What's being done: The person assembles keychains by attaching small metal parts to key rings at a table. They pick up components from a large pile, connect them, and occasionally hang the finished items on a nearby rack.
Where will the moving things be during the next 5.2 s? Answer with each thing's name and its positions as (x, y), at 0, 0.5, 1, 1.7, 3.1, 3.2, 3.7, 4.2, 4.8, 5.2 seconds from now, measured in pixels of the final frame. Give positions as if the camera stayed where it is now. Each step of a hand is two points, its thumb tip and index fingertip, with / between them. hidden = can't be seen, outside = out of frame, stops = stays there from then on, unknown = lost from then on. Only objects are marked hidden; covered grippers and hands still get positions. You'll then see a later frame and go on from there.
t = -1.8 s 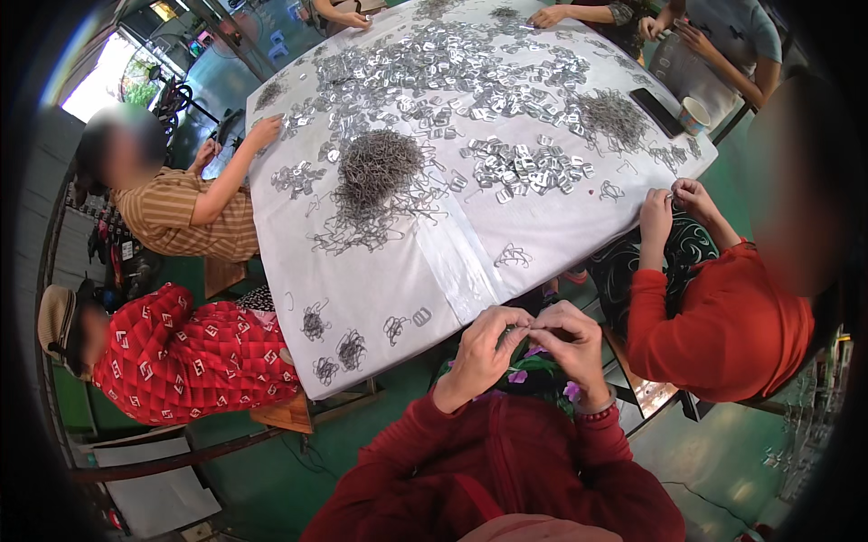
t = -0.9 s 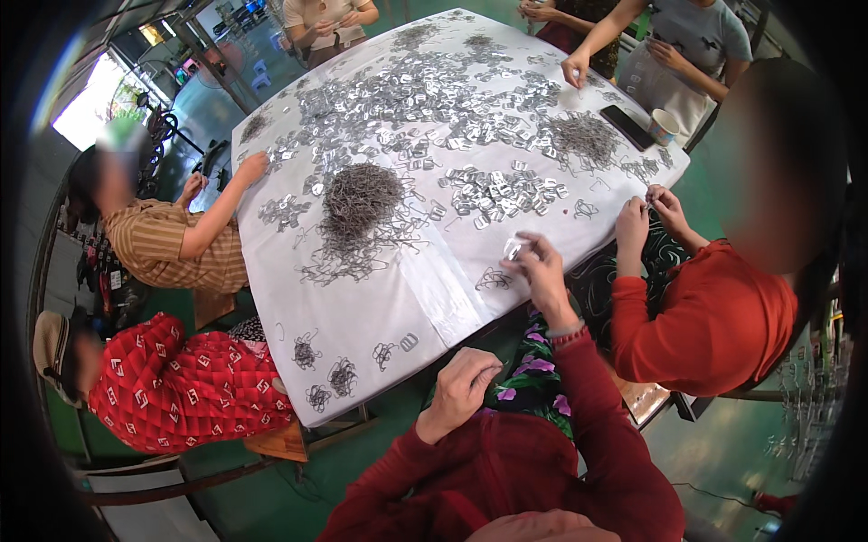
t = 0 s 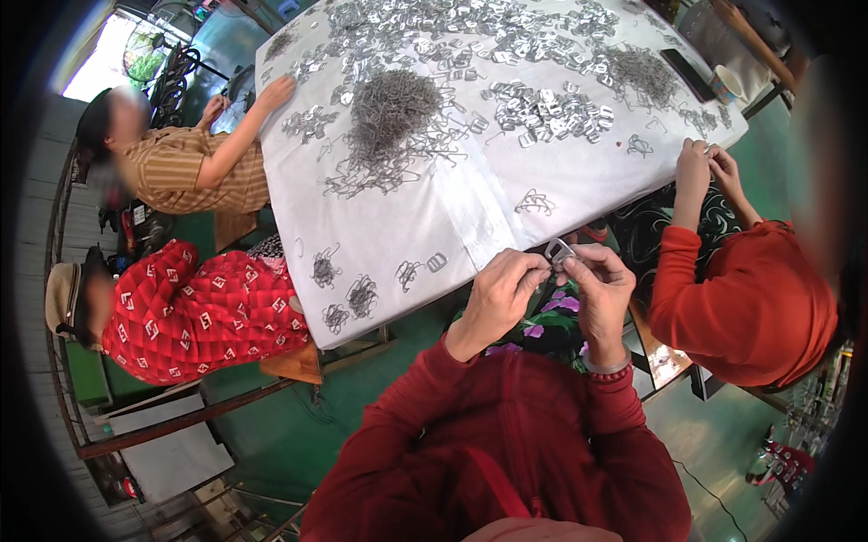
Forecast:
chain of metal buckles and wire hooks: (553, 267) (533, 267) (549, 260) (538, 274) (530, 279) (533, 281) (561, 271) (531, 278) (539, 281) (560, 280)
silver metal buckle: hidden hidden hidden hidden (601, 142) (581, 166) (564, 261) (554, 266) (555, 274) hidden
left hand: (545, 275)/(542, 268) (530, 266)/(527, 251) (442, 159)/(436, 157) (514, 218)/(515, 213) (527, 278)/(528, 275) (529, 278)/(531, 276) (553, 284)/(550, 276) (454, 171)/(449, 172) (445, 162)/(445, 163) (556, 274)/(554, 263)
right hand: (570, 264)/(572, 250) (557, 273)/(561, 263) (570, 261)/(572, 254) (560, 271)/(562, 262) (591, 148)/(596, 138) (580, 171)/(582, 158) (577, 273)/(576, 264) (564, 274)/(568, 270) (566, 281)/(568, 273) (568, 272)/(570, 264)

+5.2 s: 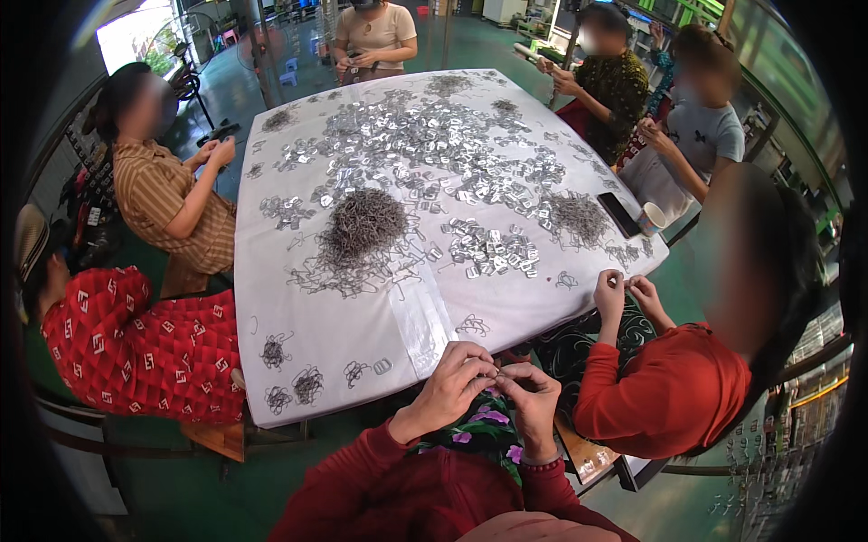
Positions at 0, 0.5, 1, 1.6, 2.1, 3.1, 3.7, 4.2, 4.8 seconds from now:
smartphone: (618, 214) (618, 214) (620, 219) (620, 217) (650, 213) (511, 310) (513, 316) (516, 317) (516, 330)
left hand: (491, 380)/(490, 371) (484, 372)/(487, 367) (480, 397)/(484, 389) (496, 384)/(497, 378) (508, 391)/(510, 386) (476, 439)/(476, 432) stops
right hand: (500, 380)/(502, 373) (588, 209)/(587, 207) (629, 216)/(629, 213) (633, 267)/(636, 257) (624, 272)/(629, 259) (513, 338)/(531, 285) (507, 344)/(535, 302) (506, 343)/(539, 306) (533, 318)/(543, 307)

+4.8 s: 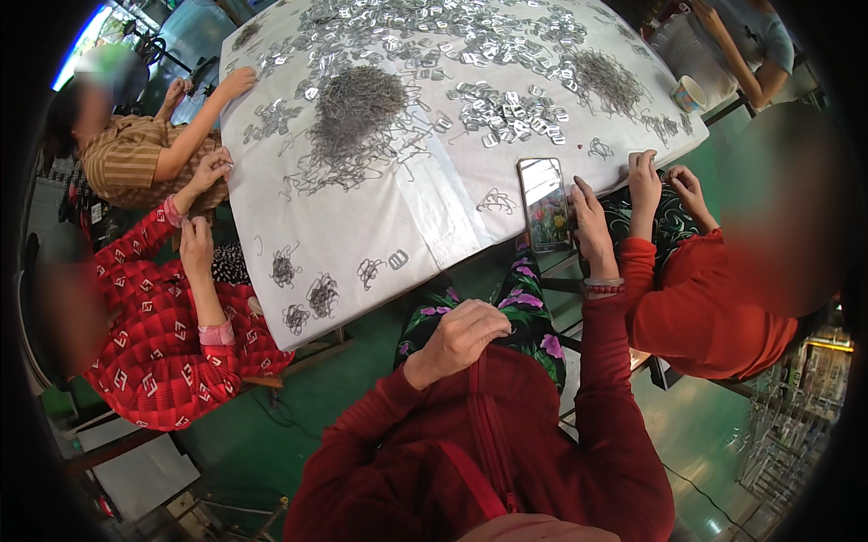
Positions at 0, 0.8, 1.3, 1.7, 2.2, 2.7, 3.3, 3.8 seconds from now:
smartphone: (545, 205) (533, 206) (535, 204) (536, 204) (546, 201) (499, 206) (417, 233) (432, 242)
left hand: (503, 333)/(504, 327) (486, 317)/(488, 312) (478, 312)/(481, 309) (478, 315)/(481, 313) (503, 328)/(502, 322) (509, 333)/(507, 328) (495, 338)/(492, 334) (500, 342)/(498, 338)
right hand: (565, 192)/(575, 178) (552, 201)/(562, 176) (580, 215)/(567, 209) (571, 224)/(539, 216) (575, 226)/(558, 218) (550, 223)/(529, 221) (459, 233)/(448, 225) (472, 260)/(467, 244)

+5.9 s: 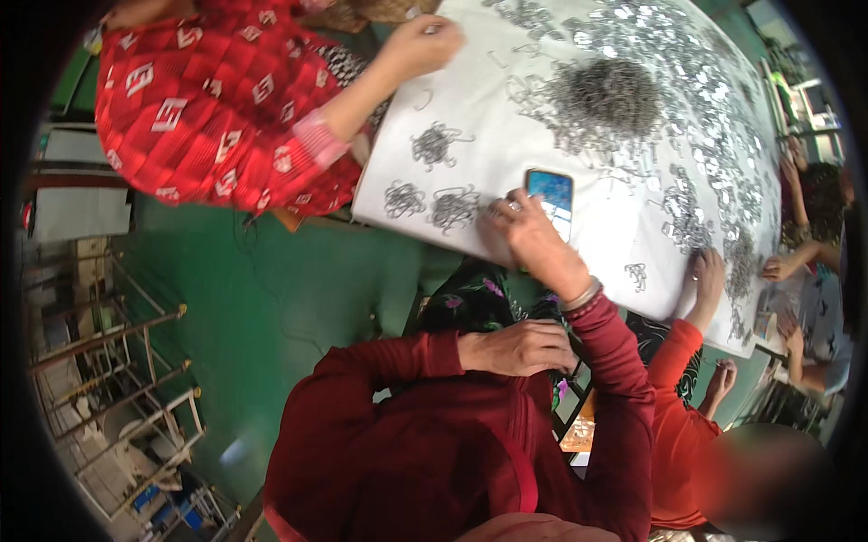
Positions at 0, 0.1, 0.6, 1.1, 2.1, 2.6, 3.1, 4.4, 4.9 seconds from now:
chain of metal buckles and wire hooks: hidden hidden hidden hidden hidden hidden (620, 344) (634, 321) (641, 337)
silver metal buckle: hidden hidden hidden hidden (663, 232) (671, 273) (627, 336) (639, 322) hidden
left hand: (560, 372)/(567, 365) (560, 373)/(567, 367) (581, 366)/(591, 363) (588, 355)/(598, 353) (584, 351)/(589, 349) (591, 349)/(597, 348) (612, 349)/(616, 347) (614, 167)/(608, 163) (641, 336)/(646, 328)
right hand: (512, 235)/(491, 213) (517, 243)/(492, 218) (707, 236)/(712, 227) (665, 228)/(678, 223) (658, 237)/(665, 228) (670, 282)/(678, 262) (627, 342)/(640, 333) (637, 334)/(643, 329) (636, 338)/(643, 335)

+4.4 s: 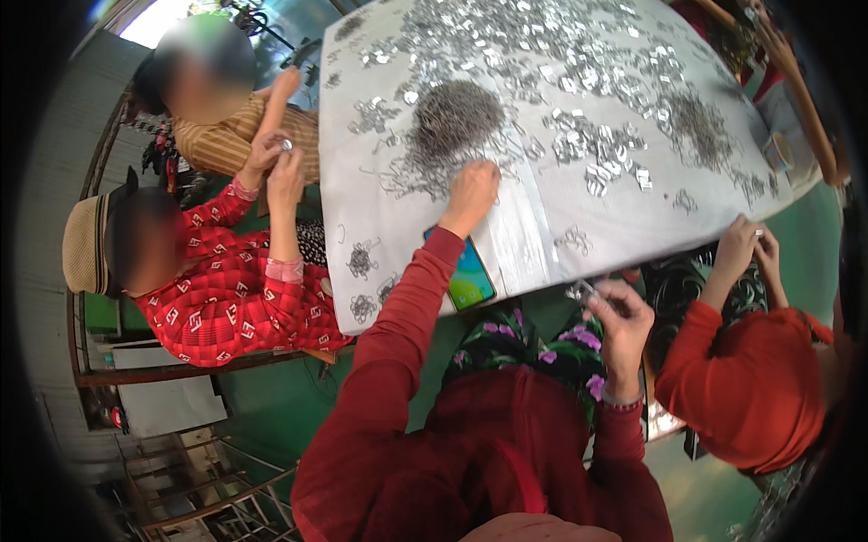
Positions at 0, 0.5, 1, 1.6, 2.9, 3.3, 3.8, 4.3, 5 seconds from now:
chain of metal buckles and wire hooks: (578, 293) (587, 304) (575, 310) (575, 309) (557, 299) (571, 301) (577, 301) (577, 305) (580, 297)
silver metal buckle: hidden hidden (634, 216) (615, 234) (584, 287) (598, 283) (602, 283) (587, 289) hidden
left hand: (496, 175)/(492, 175) (582, 303)/(581, 293) (570, 306)/(570, 302) (570, 308)/(570, 300) (495, 191)/(493, 186) (520, 191)/(520, 183) (539, 228)/(539, 221) (568, 280)/(569, 268) (564, 291)/(565, 285)
right hand: (591, 301)/(594, 293) (589, 306)/(592, 300) (630, 216)/(622, 194) (613, 238)/(622, 222) (591, 295)/(590, 281) (606, 291)/(613, 267) (612, 292)/(618, 283) (596, 300)/(602, 291) (623, 282)/(624, 269)

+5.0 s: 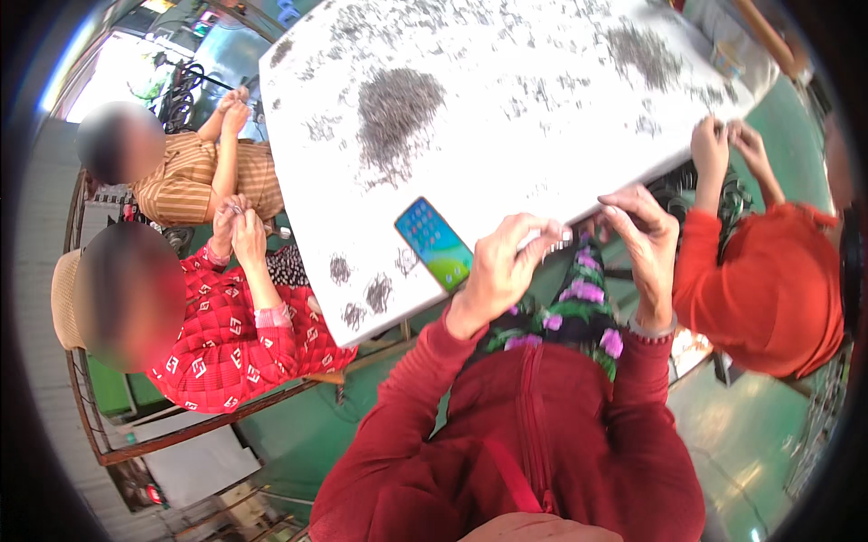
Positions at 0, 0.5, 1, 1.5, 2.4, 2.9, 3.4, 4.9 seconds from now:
chain of metal buckles and wire hooks: (566, 237) (564, 287) (577, 259) (574, 260) (557, 231) (577, 229) (647, 325) hidden
silver metal buckle: hidden (560, 130) (575, 176) (573, 250) (563, 227) (583, 196) hidden hidden
left hand: (547, 235)/(547, 229) (559, 280)/(559, 273) (568, 261)/(570, 252) (570, 274)/(567, 265) (463, 147)/(456, 144) (571, 206)/(570, 194) (657, 215)/(664, 204) (595, 193)/(606, 188)
right hand: (606, 212)/(602, 197) (554, 136)/(565, 128) (581, 180)/(579, 173) (587, 258)/(586, 247) (573, 236)/(572, 228) (587, 204)/(585, 188) (670, 261)/(676, 238) unknown

